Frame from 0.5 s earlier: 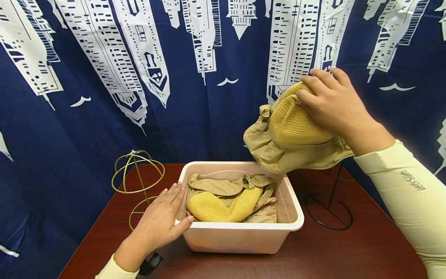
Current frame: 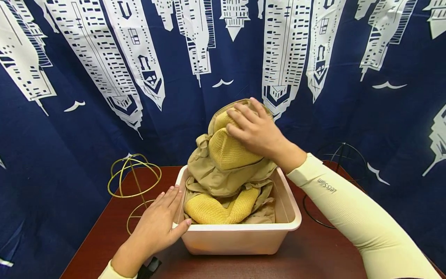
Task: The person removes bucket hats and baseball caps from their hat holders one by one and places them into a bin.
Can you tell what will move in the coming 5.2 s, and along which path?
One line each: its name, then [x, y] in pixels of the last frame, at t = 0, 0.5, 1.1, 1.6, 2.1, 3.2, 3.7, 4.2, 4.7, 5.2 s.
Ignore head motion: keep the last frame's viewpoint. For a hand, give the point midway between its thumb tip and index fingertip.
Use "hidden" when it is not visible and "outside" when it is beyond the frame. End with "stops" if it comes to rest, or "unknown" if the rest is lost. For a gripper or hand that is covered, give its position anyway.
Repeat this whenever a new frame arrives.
yellow woven bucket hat with khaki brim: [231, 153] [230, 159] [230, 165] [229, 176] [230, 183] [228, 182] [226, 188] [226, 191] [226, 195] [226, 198]
right hand: [238, 127] [224, 167] [220, 198] [214, 207] [216, 217] [219, 160] [209, 178] [205, 189] [207, 201] [206, 205]

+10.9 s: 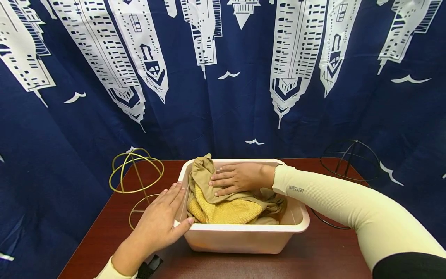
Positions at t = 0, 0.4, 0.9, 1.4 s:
right hand: [233, 193] [227, 194] [236, 178] [201, 180]

